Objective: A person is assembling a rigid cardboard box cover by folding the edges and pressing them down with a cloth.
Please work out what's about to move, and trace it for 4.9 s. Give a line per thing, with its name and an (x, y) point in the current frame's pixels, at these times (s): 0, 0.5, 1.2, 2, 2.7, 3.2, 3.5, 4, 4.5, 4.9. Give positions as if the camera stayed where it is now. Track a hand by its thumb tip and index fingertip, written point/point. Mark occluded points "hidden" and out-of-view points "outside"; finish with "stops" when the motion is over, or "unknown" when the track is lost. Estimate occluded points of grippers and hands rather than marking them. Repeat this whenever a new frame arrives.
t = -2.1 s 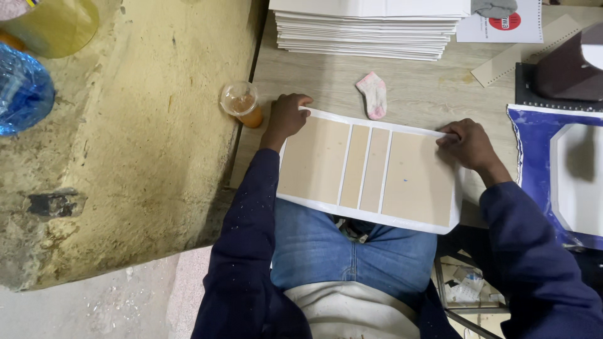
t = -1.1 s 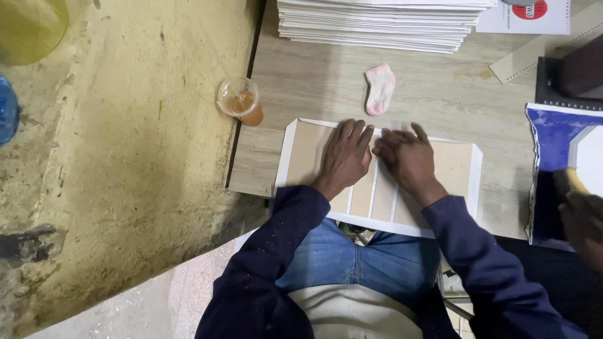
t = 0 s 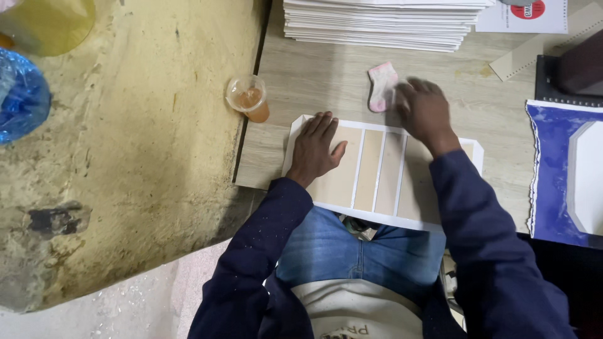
white paper-wrapped cardboard box cover: (381, 171) (380, 171) (380, 204) (428, 157) (376, 165) (375, 170) stops
small pink and white sock cloth: (382, 86) (419, 125) (340, 65) (340, 65) (340, 65) (340, 65) (340, 65) (340, 65) (368, 104) (448, 119)
left hand: (349, 147)/(340, 124) (339, 143)/(337, 129) (322, 217)/(309, 214) (346, 169)/(347, 162) (323, 130)/(315, 115) (346, 150)/(341, 132) (334, 144)/(324, 131) (369, 141)/(368, 130) (344, 149)/(331, 125) (334, 145)/(332, 136)
right hand: (396, 108)/(397, 89) (425, 141)/(428, 132) (404, 162)/(409, 150) (501, 76)/(500, 70) (384, 148)/(389, 124) (393, 149)/(409, 129) (423, 152)/(435, 149) (405, 145)/(397, 127) (360, 129)/(361, 128) (430, 144)/(431, 142)

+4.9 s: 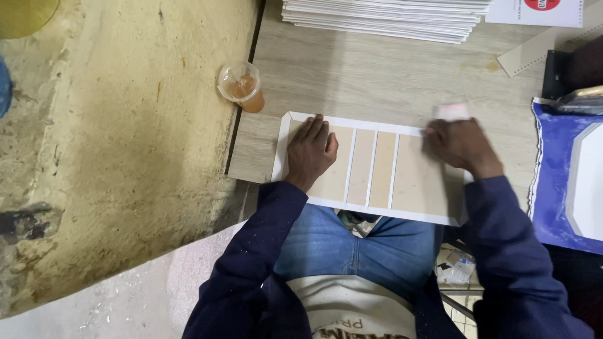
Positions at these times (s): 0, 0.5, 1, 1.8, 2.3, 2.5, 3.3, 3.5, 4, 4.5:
white paper-wrapped cardboard box cover: (373, 168) (372, 169) (363, 200) (363, 187) stops
small pink and white sock cloth: (449, 114) (371, 103) (392, 56) (392, 56) (392, 56) (392, 56) (392, 56) (392, 56) (392, 56) (363, 63)
left hand: (330, 138)/(327, 129) (334, 140)/(329, 135) (298, 194)/(276, 172) (320, 105)/(320, 102) (317, 112)/(319, 105) (318, 113)/(322, 114) (325, 104)/(324, 113) (326, 108)/(327, 105) (331, 129)/(325, 114) (336, 131)/(342, 106)
right hand: (429, 139)/(430, 137) (351, 124)/(356, 126) (381, 158)/(394, 169) (432, 108)/(424, 104) (431, 111)/(424, 111) (434, 112)/(428, 110) (405, 100)/(401, 101) (343, 128)/(353, 102) (345, 128)/(380, 106) (360, 72)/(350, 72)

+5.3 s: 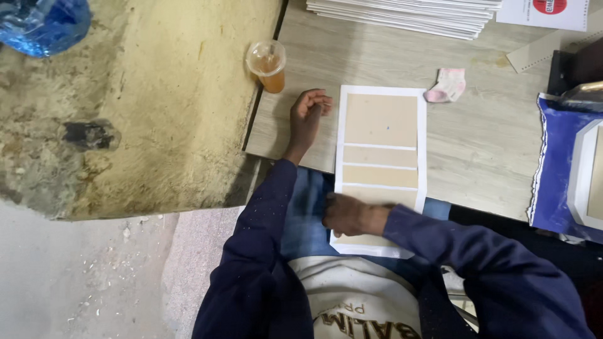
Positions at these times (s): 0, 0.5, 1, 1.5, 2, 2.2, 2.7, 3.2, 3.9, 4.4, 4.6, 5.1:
white paper-wrapped cardboard box cover: (380, 167) (383, 163) (368, 178) (365, 182) (364, 182) (365, 182) (362, 180) (365, 180) (363, 182) stops
small pink and white sock cloth: (448, 86) (448, 86) (448, 86) (448, 86) (448, 86) (448, 86) (448, 86) (448, 86) (448, 86) (448, 86) (444, 79) (395, 113)
left hand: (325, 103)/(328, 90) (305, 83)/(336, 76) (335, 96)/(335, 87) (328, 105)/(329, 102) (333, 108)/(336, 104) (327, 101)/(337, 107) (335, 104)/(333, 113) (333, 95)/(338, 110) (334, 113)/(340, 107) (342, 121)/(341, 113) (341, 129)/(346, 109) (340, 125)/(345, 122)
right hand: (334, 241)/(338, 232) (471, 89)/(484, 95) (438, 112)/(438, 106) (443, 105)/(430, 110) (438, 104)/(426, 113) (438, 103)/(425, 112) (431, 101)/(420, 112) (434, 101)/(421, 110) (348, 125)/(358, 107) (359, 132)/(381, 120) (436, 99)/(435, 89) (392, 119)/(393, 119)

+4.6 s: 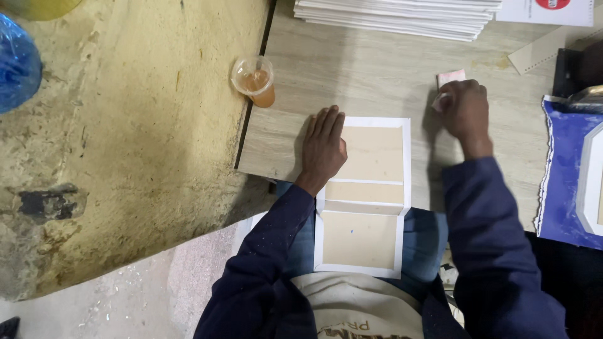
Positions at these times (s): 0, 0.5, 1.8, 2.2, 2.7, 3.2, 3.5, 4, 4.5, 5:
white paper-wrapped cardboard box cover: (364, 199) (363, 200) (409, 141) (405, 135) (399, 117) (400, 124) (399, 123) (399, 123) (399, 123) (396, 108)
small pink and white sock cloth: (449, 85) (397, 123) (436, 157) (449, 86) (446, 93) (405, 69) (387, 122) (389, 148) (402, 160) (413, 87)
left hand: (339, 140)/(344, 120) (338, 137)/(344, 134) (379, 134)/(366, 103) (380, 135)/(361, 103) (376, 135)/(347, 105) (366, 132)/(349, 106) (356, 129)/(346, 106) stops
right hand: (440, 104)/(439, 93) (393, 128)/(395, 128) (426, 190)/(425, 183) (438, 108)/(435, 106) (427, 109)/(427, 108) (399, 82)/(393, 83) (381, 148)/(373, 147) (381, 171)/(370, 169) (391, 183)/(383, 177) (411, 90)/(407, 92)

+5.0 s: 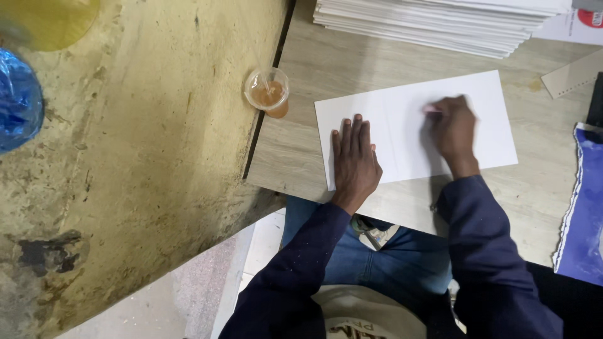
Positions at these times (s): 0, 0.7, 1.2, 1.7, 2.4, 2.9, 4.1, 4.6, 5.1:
white paper-wrapped cardboard box cover: (416, 131) (414, 127) (414, 140) (435, 158) (455, 171) outside outside outside outside
small pink and white sock cloth: (435, 108) (430, 160) (340, 124) (389, 139) (307, 157) (311, 158) (428, 75) stops
cardboard box cover with loose white paper edges: outside outside outside outside outside outside outside (410, 185) (407, 201)
left hand: (373, 150)/(366, 128) (365, 150)/(366, 130) (367, 183)/(328, 131) (355, 153)/(362, 132) (304, 166)/(304, 157) (309, 170)/(308, 165) outside (368, 251)/(354, 233) (399, 245)/(416, 224)
right hand: (432, 109)/(428, 112) (424, 179)/(422, 175) (342, 136)/(336, 130) (386, 151)/(383, 151) (424, 222)/(420, 200) outside outside (445, 190)/(471, 159) (523, 218)/(462, 184)

